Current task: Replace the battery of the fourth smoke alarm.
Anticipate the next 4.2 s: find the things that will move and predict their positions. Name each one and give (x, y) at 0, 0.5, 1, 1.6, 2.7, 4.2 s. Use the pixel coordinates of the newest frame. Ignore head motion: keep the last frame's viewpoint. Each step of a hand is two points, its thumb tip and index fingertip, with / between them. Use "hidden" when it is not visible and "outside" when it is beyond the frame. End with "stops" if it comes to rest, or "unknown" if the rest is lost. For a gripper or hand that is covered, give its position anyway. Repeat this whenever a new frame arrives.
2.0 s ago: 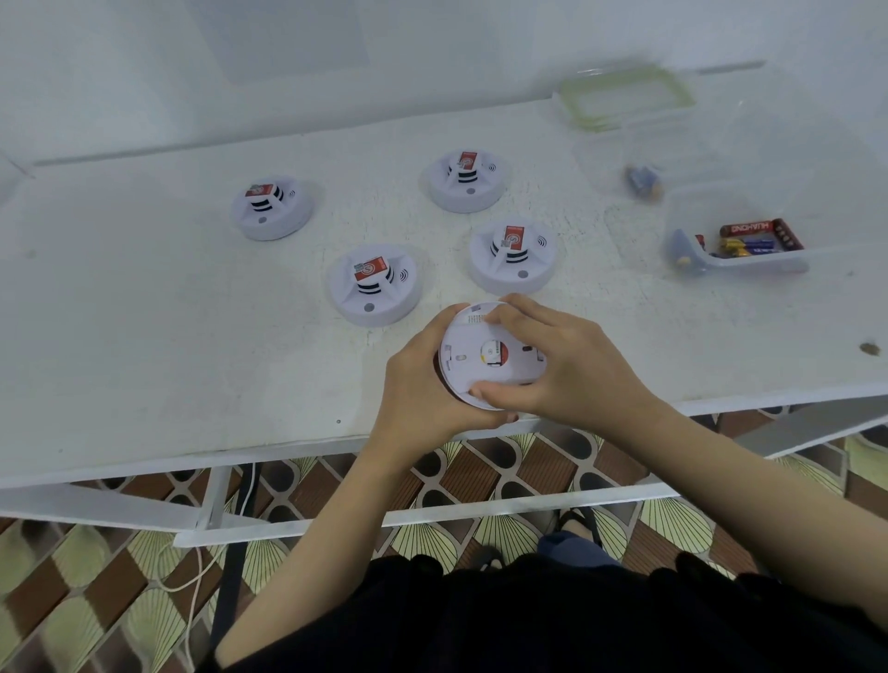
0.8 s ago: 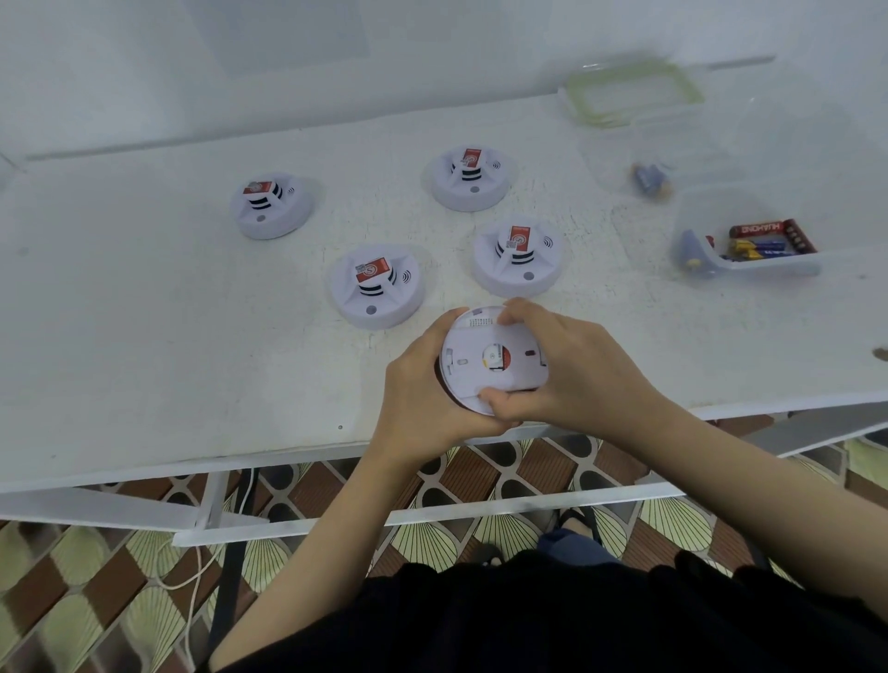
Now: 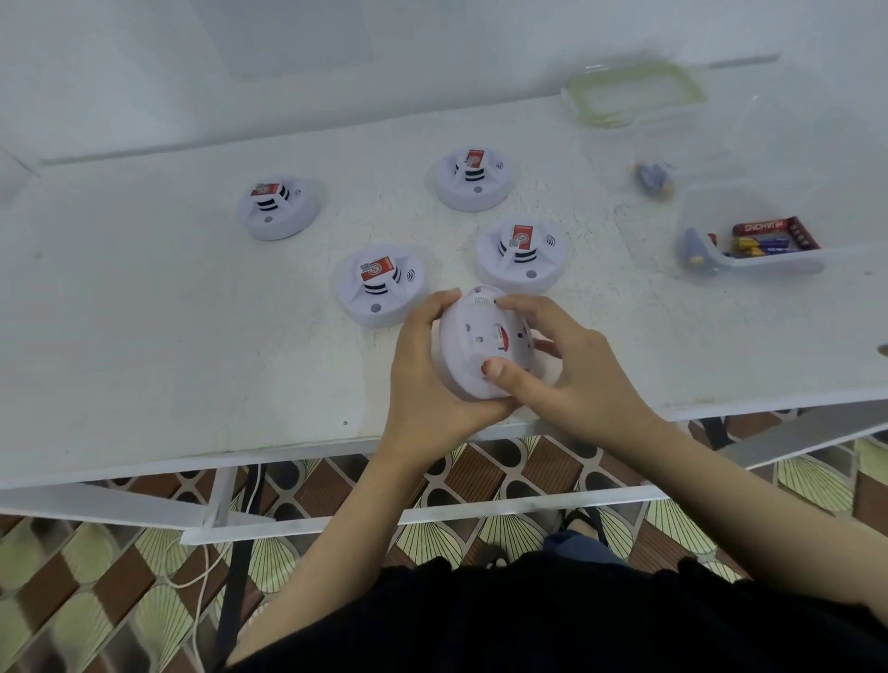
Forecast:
white round smoke alarm: (486, 343) (503, 338) stops
left hand: (521, 389)/(460, 297) (544, 389)/(470, 275) (526, 393)/(477, 298) (526, 390)/(490, 304) (523, 392)/(475, 294) (521, 393)/(472, 294)
right hand: (486, 360)/(493, 303) (535, 332)/(533, 265) (515, 386)/(524, 289) (518, 385)/(523, 292) (528, 355)/(524, 288) (532, 360)/(521, 293)

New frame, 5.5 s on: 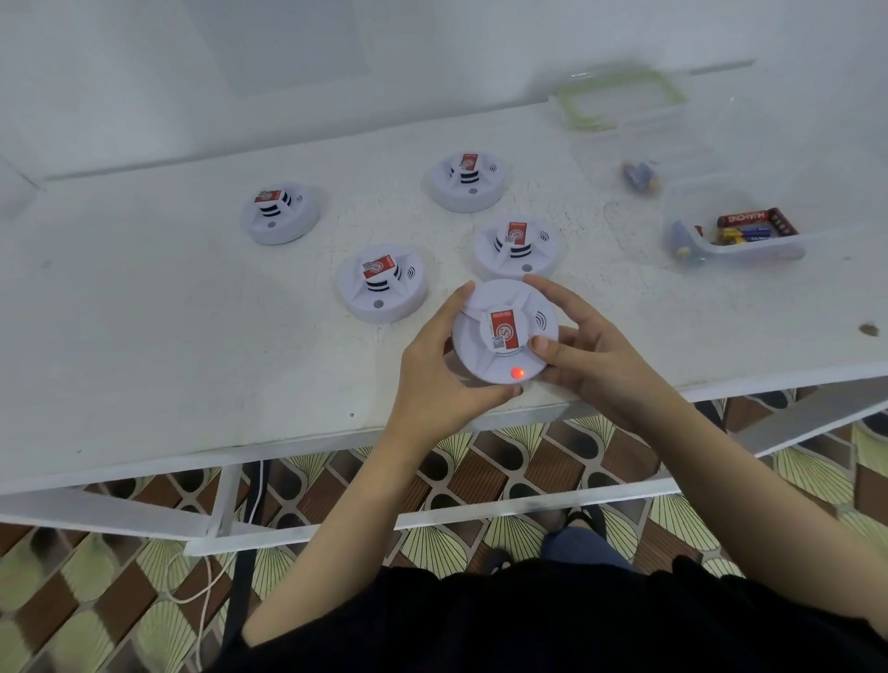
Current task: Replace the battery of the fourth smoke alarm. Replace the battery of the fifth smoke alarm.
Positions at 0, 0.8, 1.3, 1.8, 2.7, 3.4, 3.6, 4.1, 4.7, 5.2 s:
white round smoke alarm: (505, 332) (503, 331) (445, 236) (367, 192) (343, 187) stops
white round smoke alarm: (280, 212) (280, 212) (280, 212) (280, 212) (277, 211) (223, 203) (236, 216) (275, 216) (285, 241) (276, 246)
white plastic mounting plate: hidden hidden hidden hidden hidden (240, 212) (259, 223) (305, 224) (310, 249) (303, 253)
left hand: (522, 380)/(470, 288) (518, 381)/(469, 291) (465, 294)/(421, 213) (379, 233)/(354, 168) (225, 290)/(212, 272) (243, 244)/(186, 178) (243, 255)/(187, 183) (264, 267)/(230, 183) (286, 289)/(253, 194) (276, 292)/(247, 200)
right hand: (531, 346)/(521, 285) (523, 343)/(517, 284) (472, 282)/(452, 189) (386, 219)/(381, 167) (261, 232)/(267, 167) (213, 174)/(198, 168) (236, 185)/(229, 154) (248, 232)/(249, 146) (267, 266)/(241, 202) (260, 268)/(223, 196)

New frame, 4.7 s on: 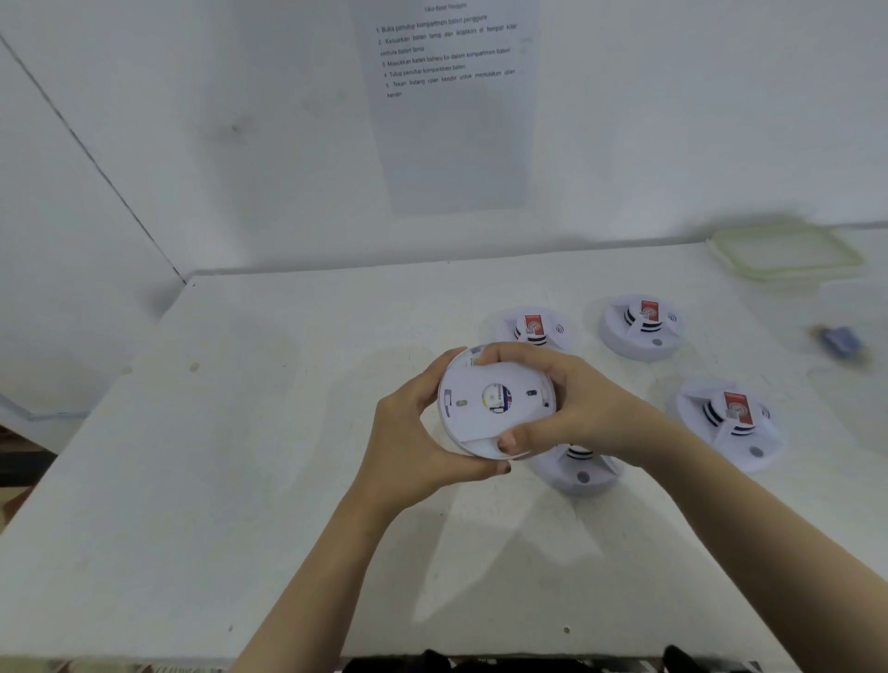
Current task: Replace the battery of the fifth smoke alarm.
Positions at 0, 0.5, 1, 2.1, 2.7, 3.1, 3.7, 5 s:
white round smoke alarm: (495, 401) (484, 405) (439, 418) (608, 373) (860, 396) outside outside outside
white plastic mounting plate: (497, 398) (489, 402) (470, 407) (424, 474) stops
black Eveready AA battery: hidden hidden hidden (628, 369) (856, 394) outside outside outside
blue and yellow AA battery: hidden hidden hidden (632, 369) outside outside outside outside
left hand: (506, 465)/(478, 354) (490, 464)/(469, 359) (449, 475)/(427, 383) (642, 445)/(587, 324) outside/(859, 334) outside outside outside
right hand: (499, 444)/(474, 367) (491, 444)/(458, 361) (468, 446)/(441, 379) (672, 373)/(665, 339) outside outside outside outside

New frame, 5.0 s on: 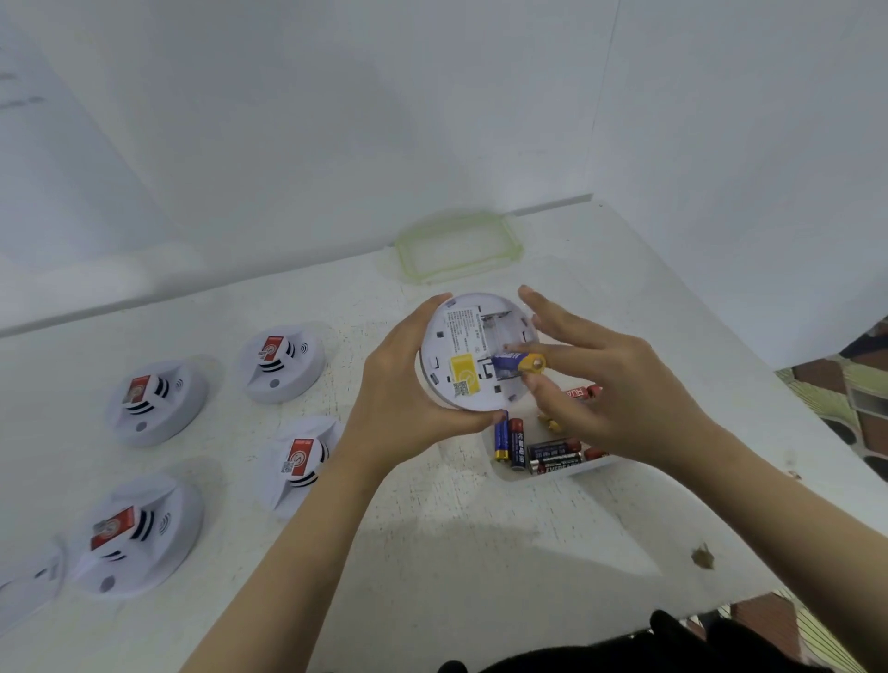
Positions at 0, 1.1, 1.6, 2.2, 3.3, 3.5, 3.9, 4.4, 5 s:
white round smoke alarm: (479, 352) (406, 323) (418, 319) (417, 320) (426, 332) (426, 331) (402, 318) (391, 318) (386, 322)
blue and yellow AA battery: (518, 362) (527, 418) stops
blue and yellow AA battery: hidden (470, 324) (454, 272) (441, 295) (450, 315) (450, 317) (424, 299) (415, 299) (409, 292)
blue and yellow AA battery: (465, 346) (465, 346) (465, 346) (465, 346) (465, 346) (465, 346) (465, 346) (460, 314) (410, 323)
left hand: (506, 405)/(457, 301) (442, 366)/(384, 288) (459, 363)/(402, 280) (454, 363)/(399, 280) (455, 378)/(401, 290) (456, 376)/(400, 289) (441, 358)/(382, 279) (430, 354)/(373, 283) (433, 381)/(361, 285)
right hand: (525, 372)/(501, 356) (467, 328)/(467, 313) (442, 274)/(447, 273) (436, 293)/(431, 278) (446, 285)/(430, 272) (446, 286)/(431, 270) (449, 276)/(432, 277) (452, 309)/(453, 287) (423, 333)/(415, 323)

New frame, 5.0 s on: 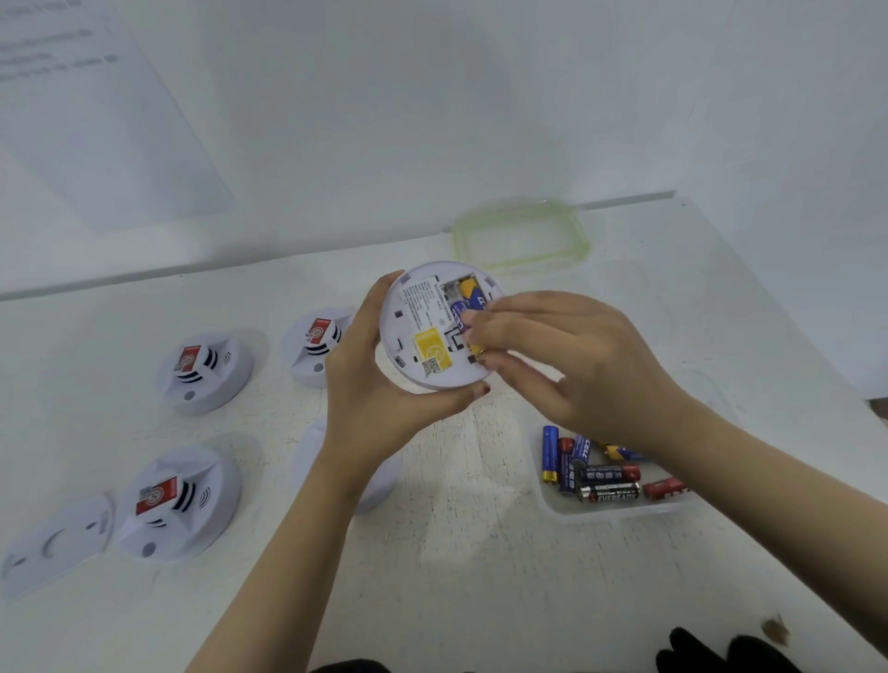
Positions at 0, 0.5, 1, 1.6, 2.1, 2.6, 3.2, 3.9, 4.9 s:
white round smoke alarm: (443, 325) (425, 359) (248, 458) outside outside outside outside outside outside
white plastic mounting plate: (57, 544) (57, 544) (57, 544) (29, 550) (4, 556) outside outside outside outside
blue and yellow AA battery: (476, 298) (463, 339) (289, 430) outside outside hidden hidden hidden hidden
blue and yellow AA battery: (468, 327) (439, 359) (241, 460) outside outside hidden hidden hidden hidden
left hand: (486, 393)/(420, 282) (466, 422)/(396, 301) (317, 523)/(223, 388) outside outside outside outside outside outside
right hand: (484, 344)/(476, 331) (455, 379)/(450, 273) (295, 474)/(268, 368) outside outside/(54, 534) outside outside outside outside

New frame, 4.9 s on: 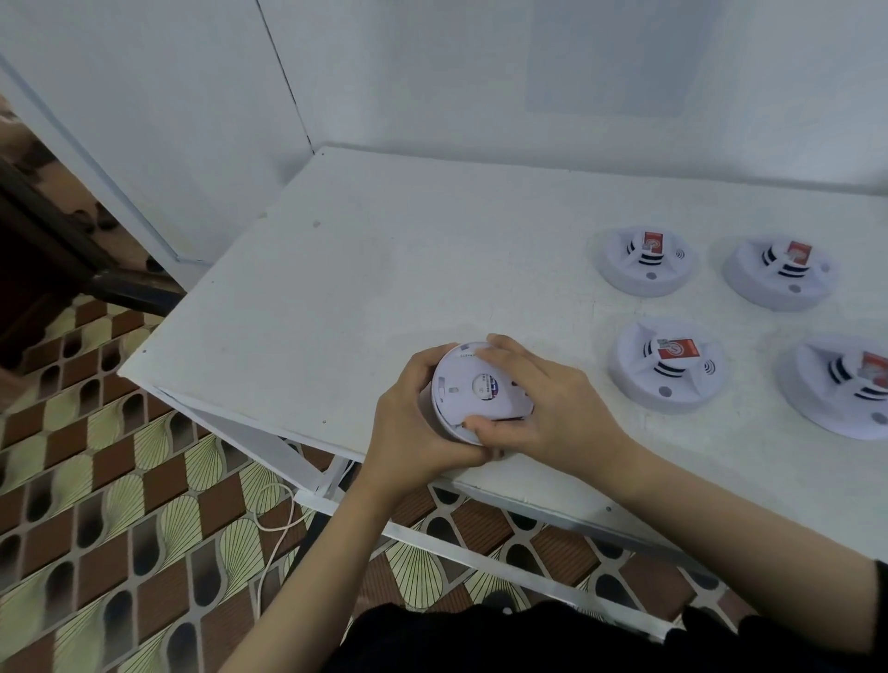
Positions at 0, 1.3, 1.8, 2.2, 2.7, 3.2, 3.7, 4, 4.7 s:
white round smoke alarm: (479, 394) (507, 356) (513, 364) stops
left hand: (494, 449)/(461, 355) (532, 406)/(468, 316) (527, 420)/(468, 332) (529, 418)/(475, 330) stops
right hand: (469, 419)/(478, 351) (529, 374)/(534, 308) (518, 405)/(533, 318) (518, 406)/(530, 321) (519, 409)/(532, 324) (522, 406)/(535, 323) (540, 383)/(544, 317) (539, 387)/(544, 319) (541, 391)/(542, 320)

